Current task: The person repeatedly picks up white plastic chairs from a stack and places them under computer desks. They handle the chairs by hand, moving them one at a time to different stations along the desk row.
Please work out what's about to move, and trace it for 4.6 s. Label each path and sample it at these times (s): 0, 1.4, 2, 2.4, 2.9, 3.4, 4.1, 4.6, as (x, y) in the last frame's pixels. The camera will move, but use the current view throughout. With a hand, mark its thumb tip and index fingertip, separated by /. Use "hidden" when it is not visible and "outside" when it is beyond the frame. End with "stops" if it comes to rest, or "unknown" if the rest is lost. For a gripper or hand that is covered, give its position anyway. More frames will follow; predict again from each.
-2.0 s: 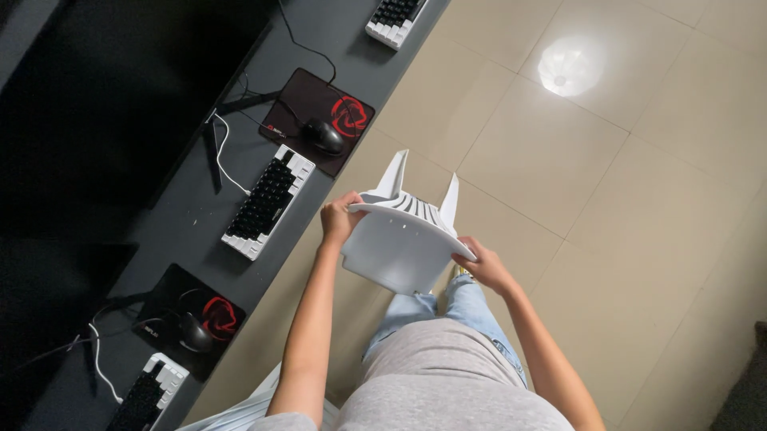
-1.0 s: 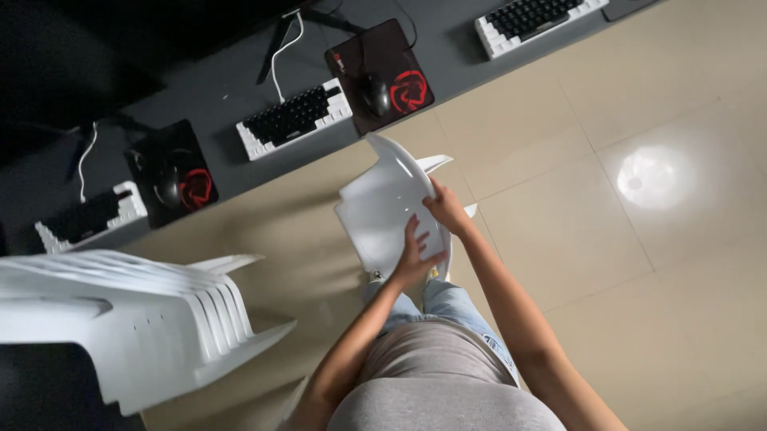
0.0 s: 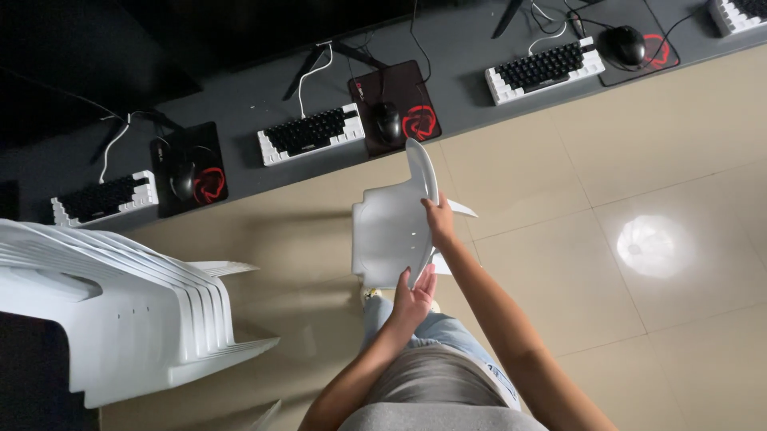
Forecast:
white plastic chair: (401, 224) (425, 220) (436, 213) (434, 208) (432, 204) (446, 193) stops
white plastic chair: (108, 309) (108, 309) (108, 309) (108, 309) (108, 309) (108, 309) (108, 309) outside
left hand: (408, 267)/(423, 263) (405, 245)/(408, 242) (400, 232)/(399, 226) (396, 222)/(395, 217) (390, 216)/(389, 213) (365, 236)/(364, 228) (292, 311)/(295, 302) (265, 333)/(264, 331)
right hand: (423, 199)/(428, 188) (455, 226)/(463, 212) (448, 231)/(450, 225) (446, 217)/(447, 213) (441, 207)/(444, 208) (431, 210)/(423, 211) (321, 252)/(316, 255) (230, 218)/(226, 200)

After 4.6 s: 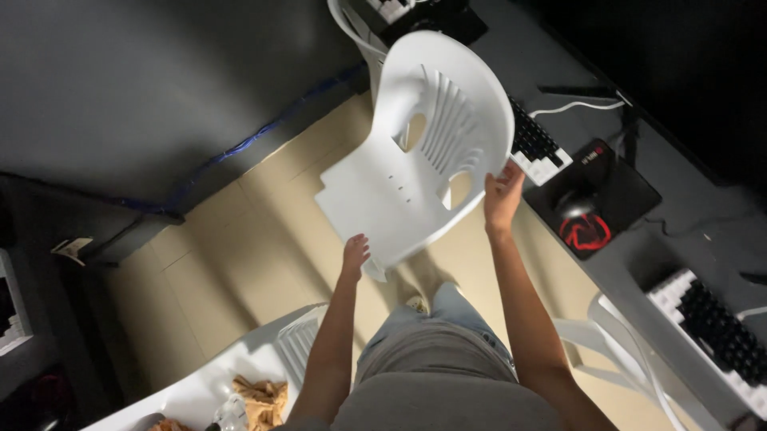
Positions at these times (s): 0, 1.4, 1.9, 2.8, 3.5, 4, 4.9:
white plastic chair: (413, 162) (451, 154) (459, 175) (449, 268) outside outside outside
left hand: (367, 236)/(365, 232) (424, 126)/(404, 101) (421, 128)/(402, 103) (373, 113)/(338, 80) (253, 189)/(214, 178) (236, 266)/(193, 258) (250, 389)/(218, 403)
right hand: (489, 175)/(506, 163) (516, 191)/(516, 197) (521, 200)/(528, 190) (535, 239)/(529, 226) (430, 314)/(432, 298) (466, 346)/(469, 329) (457, 363)/(459, 350)

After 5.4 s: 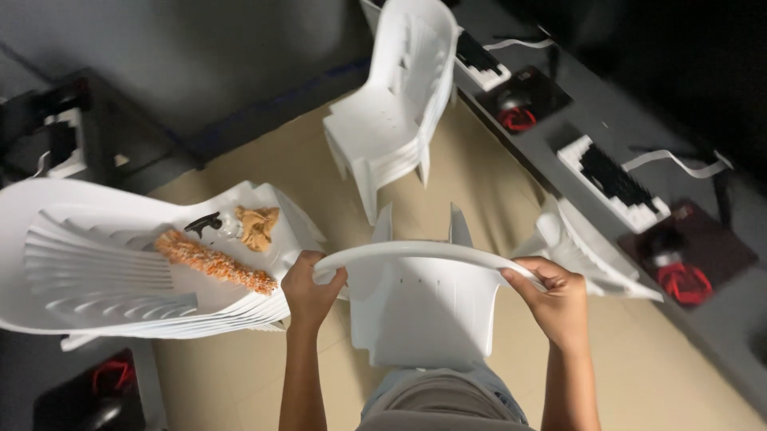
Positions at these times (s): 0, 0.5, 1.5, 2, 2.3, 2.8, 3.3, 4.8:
white plastic chair: (422, 293) (435, 295) (542, 395) outside outside outside outside outside
left hand: (340, 264)/(323, 260) (364, 249)/(352, 238) (543, 317)/(562, 317) (585, 369)/(597, 377) (617, 397)/(625, 405) outside outside outside
right hand: (508, 272)/(510, 263) (505, 331)/(512, 327) outside outside outside outside outside outside

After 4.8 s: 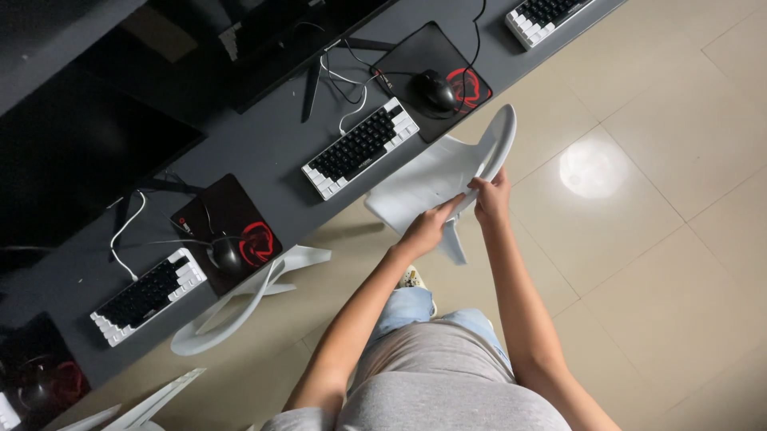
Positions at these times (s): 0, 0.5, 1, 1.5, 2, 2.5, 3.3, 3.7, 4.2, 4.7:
white plastic chair: (443, 186) (440, 177) (444, 179) (434, 188) (419, 186) (404, 188) (397, 178) (405, 167) stops
left hand: (438, 222)/(460, 193) (415, 216)/(432, 196) (407, 213)/(410, 213) (409, 209)/(410, 203) (396, 211)/(395, 208) (376, 208)/(359, 201) (365, 200)/(357, 198) (359, 229)/(353, 223) (333, 332)/(325, 325) (339, 421)/(332, 411)
right hand: (471, 184)/(483, 159) (476, 167)/(478, 167) (479, 159)/(478, 163) (468, 162)/(468, 165) (452, 171)/(444, 164) (427, 168)/(425, 171) (420, 163)/(410, 172) (369, 217)/(360, 214) (329, 309)/(325, 307) (309, 389)/(306, 386)

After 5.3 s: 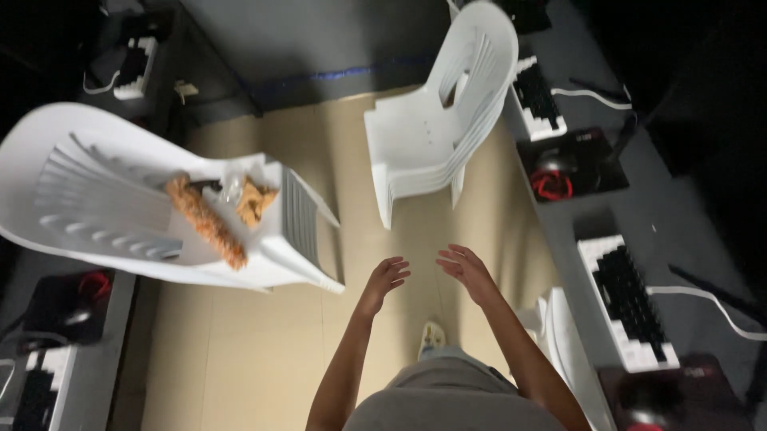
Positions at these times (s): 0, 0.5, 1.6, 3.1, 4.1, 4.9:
white plastic chair: (434, 120) (434, 120) (436, 156) (441, 153) (431, 147) (409, 126)
left hand: (397, 263)/(402, 258) (408, 205)/(413, 203) (452, 112)/(446, 95) (473, 84)/(463, 98) (466, 81)/(458, 91) (441, 47)/(439, 60)
right hand: (453, 251)/(450, 245) (466, 188)/(461, 184) (497, 150)/(510, 144) (508, 144)/(507, 144) (500, 145)/(492, 151) (477, 119)/(479, 124)

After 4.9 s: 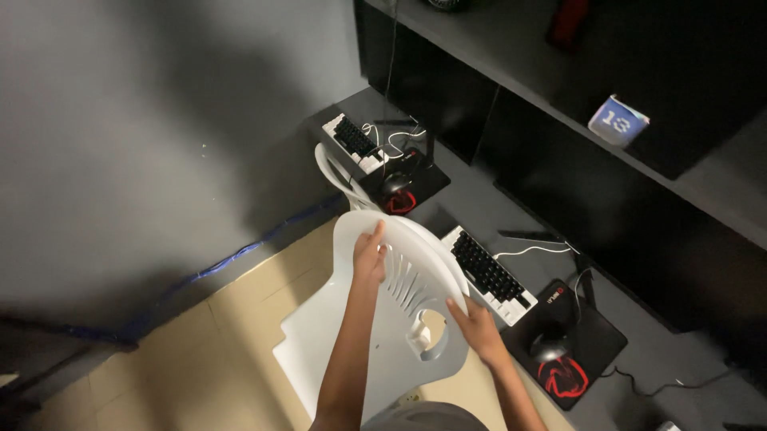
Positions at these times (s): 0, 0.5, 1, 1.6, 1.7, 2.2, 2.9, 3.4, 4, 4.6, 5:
white plastic chair: (372, 317) (359, 341) (336, 349) (314, 389) (310, 401) outside outside outside outside outside outside
left hand: (379, 223)/(378, 232) (362, 228)/(363, 233) (320, 242)/(325, 242) (258, 321)/(264, 311) (247, 334)/(255, 324) (169, 396)/(188, 392) (192, 383)/(206, 384) (279, 403)/(287, 405) outside outside outside
right hand: (449, 302)/(449, 301) (437, 315)/(428, 308) (413, 354)/(406, 341) (404, 386)/(397, 379) (398, 386)/(390, 377) (336, 420)/(322, 404) outside outside outside outside outside

